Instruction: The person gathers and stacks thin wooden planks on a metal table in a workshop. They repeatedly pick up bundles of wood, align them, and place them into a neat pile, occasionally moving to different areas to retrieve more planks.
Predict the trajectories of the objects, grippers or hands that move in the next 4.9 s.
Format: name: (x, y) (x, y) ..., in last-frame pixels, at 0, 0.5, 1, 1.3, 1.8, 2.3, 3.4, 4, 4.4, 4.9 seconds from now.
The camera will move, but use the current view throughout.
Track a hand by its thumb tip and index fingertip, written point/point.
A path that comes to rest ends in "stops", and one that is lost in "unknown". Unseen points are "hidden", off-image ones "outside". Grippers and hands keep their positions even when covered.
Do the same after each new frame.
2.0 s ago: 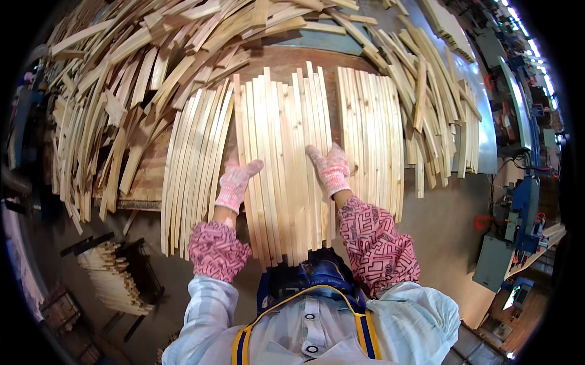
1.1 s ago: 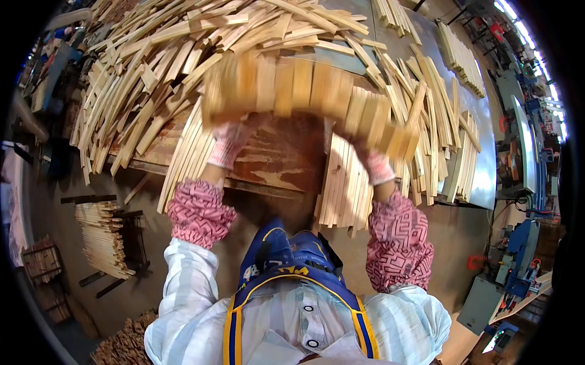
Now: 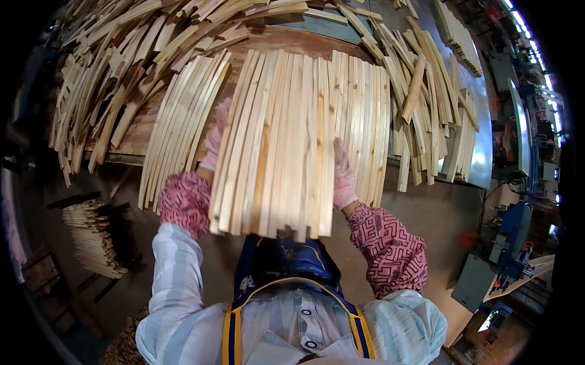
wide bundle of pale wooden planks: (277, 141) (280, 123) (284, 124) (284, 124) (284, 124) (284, 124) (271, 126) (282, 124) (276, 125) (285, 119)
long wooden slat: hidden hidden (315, 132) (332, 136) (295, 118) (294, 123) (314, 150) (312, 146) (309, 149) (306, 152)
left hand: (245, 123)/(227, 104) (243, 134)/(229, 120) (294, 167)/(283, 143) (337, 180)/(319, 153) (284, 185)/(264, 154) (288, 187)/(267, 158) (242, 176)/(232, 154) (264, 200)/(252, 172) (248, 178)/(239, 163) (308, 167)/(300, 154)
right hand: (318, 166)/(327, 143) (307, 219)/(305, 208) (307, 214)/(303, 215) (319, 220)/(313, 216) (328, 203)/(322, 207) (313, 231)/(316, 206) (307, 185)/(313, 171) (318, 176)/(304, 175) (323, 173)/(303, 181) (309, 187)/(309, 172)

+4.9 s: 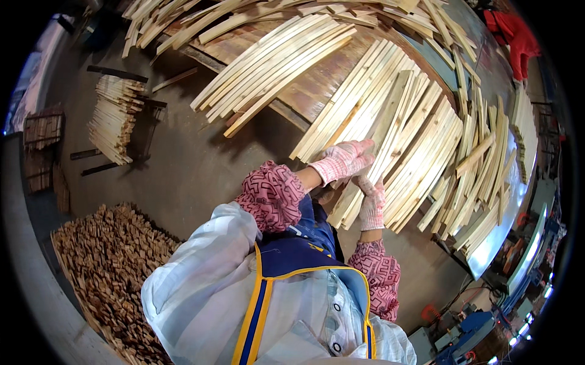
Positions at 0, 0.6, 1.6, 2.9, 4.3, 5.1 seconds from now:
wide bundle of pale wooden planks: (358, 105) (358, 105) (358, 105) (375, 142) (416, 236) (446, 325)
small batch of knotty wooden planks: (422, 164) (422, 164) (422, 164) (416, 176) (436, 287) (435, 347)
long wooden slat: (375, 146) (347, 147) hidden hidden hidden hidden
left hand: (371, 159)/(367, 145) (357, 150)/(376, 138) (310, 82)/(311, 61) (333, 97)/(334, 71) (398, 202)/(409, 188) (468, 300)/(471, 300)
right hand: (362, 176)/(367, 164) (350, 209)/(371, 171) (419, 206)/(425, 206) (408, 190)/(417, 185) (420, 296)/(438, 274) (419, 355)/(425, 347)

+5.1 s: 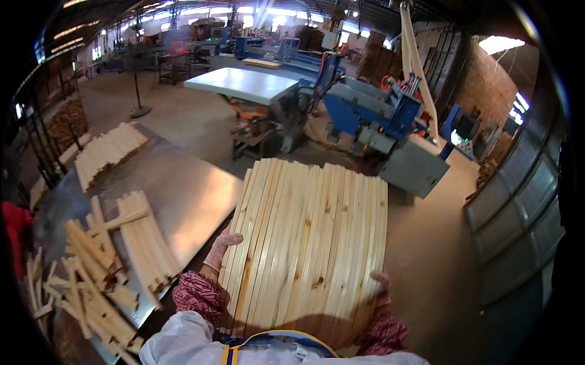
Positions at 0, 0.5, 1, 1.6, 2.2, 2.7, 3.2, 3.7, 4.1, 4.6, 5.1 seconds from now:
wide bundle of pale wooden planks: (306, 251) (335, 176) (308, 124) (280, 106) (269, 99) (272, 83) hidden hidden hidden hidden hidden
small batch of knotty wooden planks: (355, 255) (369, 189) (333, 133) (295, 109) (280, 96) hidden hidden hidden hidden hidden hidden
left hand: (240, 238)/(245, 225) (300, 158)/(299, 151) (275, 124)/(271, 121) (258, 99)/(248, 98) (253, 94)/(247, 95) (288, 141)/(281, 145) (341, 226)/(342, 237) (337, 293)/(334, 299) (337, 345)/(338, 345) outside unknown
right hand: (380, 275)/(368, 259) (392, 197)/(382, 197) (345, 125)/(341, 122) (302, 101)/(298, 98) (281, 86)/(282, 89) (257, 90)/(254, 82) (290, 196)/(282, 206) (282, 298)/(275, 309) (264, 352)/(258, 355) outside outside

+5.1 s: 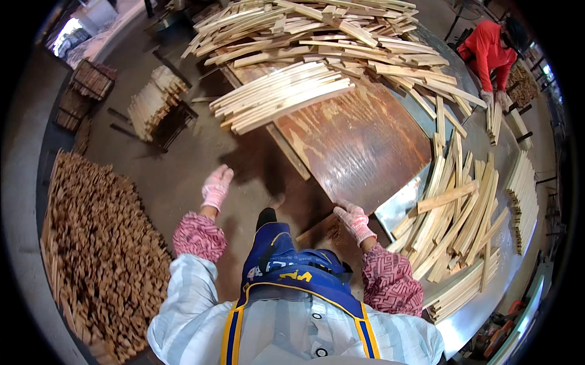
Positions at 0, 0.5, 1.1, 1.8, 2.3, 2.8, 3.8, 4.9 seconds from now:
narrow bundle of thin wooden planks: (282, 93) (282, 93) (305, 111) (320, 91) (352, 120) (424, 280) (453, 340) (468, 325)
loose heap of crossed wooden planks: (437, 208) (437, 208) (437, 208) (437, 208) (437, 208) (437, 208) (437, 208) (440, 220)
left hand: (232, 172)/(225, 166) (235, 94)/(234, 94) (271, 132)/(264, 130) (305, 102)/(305, 86) (309, 137)/(316, 124) (383, 277)/(425, 234) (457, 334)/(460, 325) (435, 253)/(437, 247)
right hand: (336, 210)/(337, 202) (289, 139)/(298, 142) (318, 125)/(335, 126) (334, 120)/(362, 128) (345, 155)/(362, 165) (379, 292)/(396, 290) (445, 346)/(440, 352) (445, 318)/(444, 313)

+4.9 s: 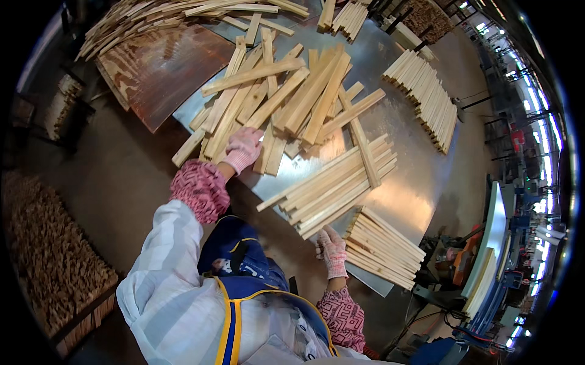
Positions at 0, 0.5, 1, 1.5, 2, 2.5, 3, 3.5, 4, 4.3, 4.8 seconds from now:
loose heap of crossed wooden planks: (239, 100) (250, 88) (225, 75) (231, 77) stops
handful of tan wooden planks: (315, 93) (315, 93) (315, 93) (307, 96) (279, 92) (272, 106) (272, 97) (277, 97) (276, 114) (280, 112) (275, 106)
few pale wooden planks: hidden hidden (333, 86) (331, 103) (329, 86) (332, 81) (343, 91) (319, 87) (288, 121) (290, 116) (284, 109)
flat wooden plank: (360, 139) (360, 139) (360, 139) (360, 139) (360, 139) (360, 139) (360, 139) (360, 139) (360, 139) (357, 130) (313, 111)
left hand: (260, 145)/(261, 138) (288, 114)/(289, 112) (237, 99)/(239, 94) (305, 124)/(295, 100) (270, 116)/(272, 105) (246, 136)/(250, 145) (248, 120)/(263, 134) (250, 120)/(264, 134) (254, 142)/(247, 130) (275, 144)/(263, 108) (262, 131)/(257, 97)
right hand: (321, 232)/(323, 229) (296, 141)/(309, 139) (304, 126)/(328, 123) (309, 136)/(323, 133) (290, 130)/(319, 119) (252, 133)/(271, 134) (333, 123)/(351, 118) (307, 115)/(332, 110) (260, 150)/(279, 144) (346, 129)/(353, 123) (301, 116)/(319, 111)

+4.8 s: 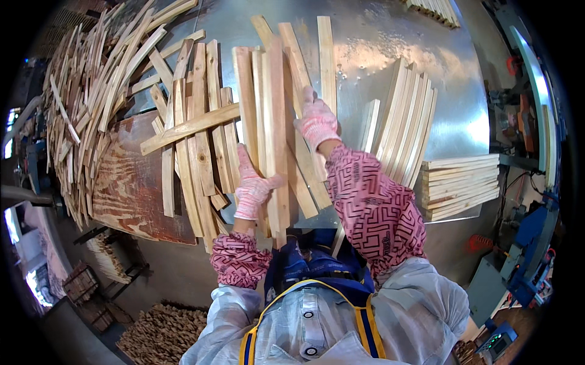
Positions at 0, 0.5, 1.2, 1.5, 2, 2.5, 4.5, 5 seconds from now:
handful of tan wooden planks: (265, 137) (255, 145) (333, 144) (335, 152) (339, 162) stops
few pale wooden planks: (277, 137) (265, 147) hidden hidden hidden hidden hidden hidden
flat wooden plank: (303, 96) (334, 99) (419, 150) (420, 152) hidden hidden hidden hidden
pair of flat wooden planks: (306, 178) (306, 178) (306, 178) (306, 178) (294, 121) (284, 118) (308, 158) (308, 166)
left hand: (279, 177)/(240, 146) (267, 194)/(244, 154) (344, 178)/(314, 136) (348, 184)/(314, 145) (314, 147)/(289, 131) (308, 132)/(282, 109) (307, 160)/(299, 153) (304, 161)/(303, 156)
right hand: (298, 117)/(310, 92) (326, 127)/(349, 102) (390, 188)/(413, 165) (396, 181)/(410, 160) (409, 183)/(425, 177) stops

